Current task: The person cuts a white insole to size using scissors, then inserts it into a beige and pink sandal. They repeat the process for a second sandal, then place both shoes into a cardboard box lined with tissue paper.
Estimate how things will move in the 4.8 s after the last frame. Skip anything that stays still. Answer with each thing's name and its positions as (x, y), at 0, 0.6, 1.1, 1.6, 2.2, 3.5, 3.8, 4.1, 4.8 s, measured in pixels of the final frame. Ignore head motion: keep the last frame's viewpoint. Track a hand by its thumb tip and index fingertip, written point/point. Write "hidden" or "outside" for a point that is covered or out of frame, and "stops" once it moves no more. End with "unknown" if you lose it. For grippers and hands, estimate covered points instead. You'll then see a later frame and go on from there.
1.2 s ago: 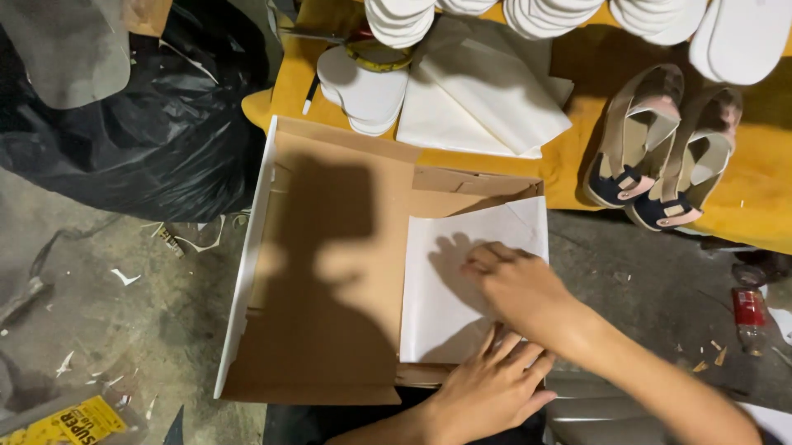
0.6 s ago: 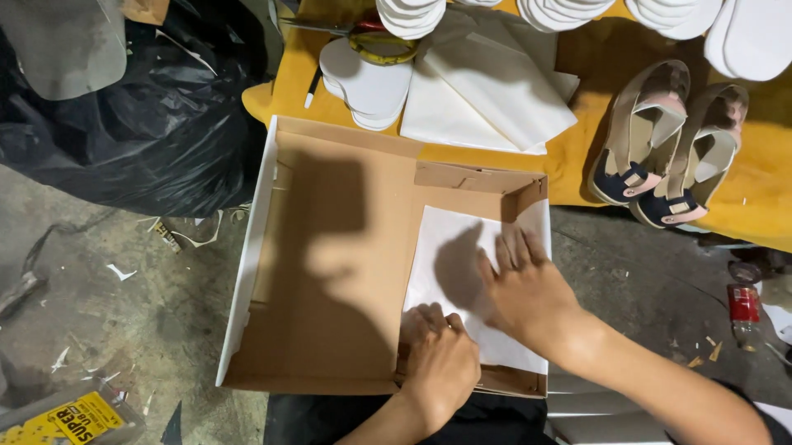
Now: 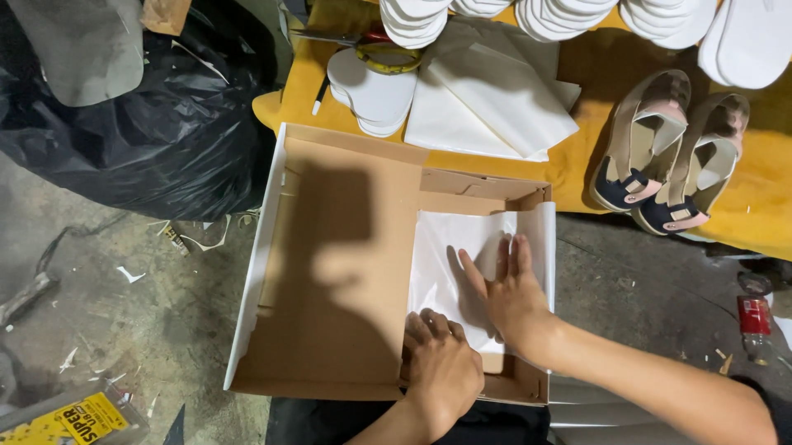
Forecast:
white tissue paper sheet: (470, 274) (471, 282) (471, 282) (471, 282) (471, 282) (494, 266) (504, 266) stops
beige and pink sandal: (699, 167) (699, 167) (749, 196) (548, 241) (494, 286) (501, 209) stops
beige and pink sandal: (643, 141) (643, 141) (643, 141) (643, 141) (643, 141) (643, 141) (643, 141) (653, 135) (458, 281)
left hand: (470, 354)/(450, 323) (472, 350)/(451, 324) (470, 348)/(449, 317) (465, 351)/(446, 326) (465, 350)/(448, 332) (471, 344)/(452, 332) (492, 392)/(455, 374) (500, 443)/(471, 384) (223, 283)/(270, 236)
right hand: (496, 343)/(459, 254) (641, 231)/(664, 202) (751, 242)/(781, 247) (649, 173)/(621, 139) (519, 220)/(504, 204) (505, 307)/(514, 316) (526, 206)/(518, 197) (621, 163)/(708, 139) (470, 314)/(460, 275)

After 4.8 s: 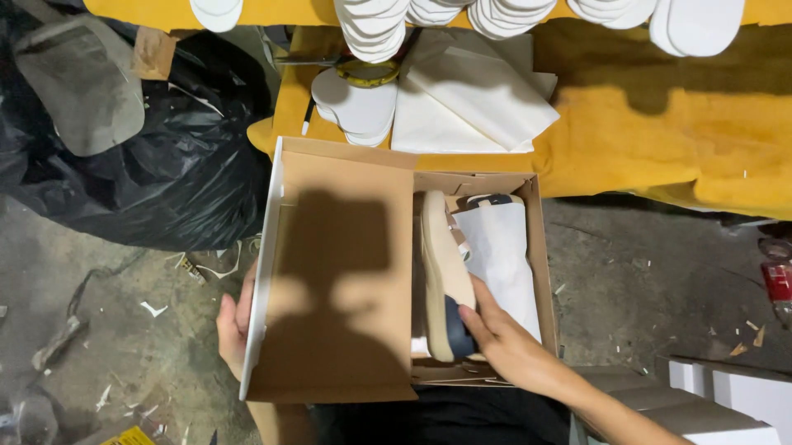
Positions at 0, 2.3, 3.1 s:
beige and pink sandal: (445, 274) (451, 276) (391, 298)
left hand: (221, 300)/(264, 252) (372, 398)/(338, 410) (366, 418)/(293, 381)
right hand: (461, 306)/(451, 270) (429, 312)/(443, 259) (451, 306)/(458, 255)

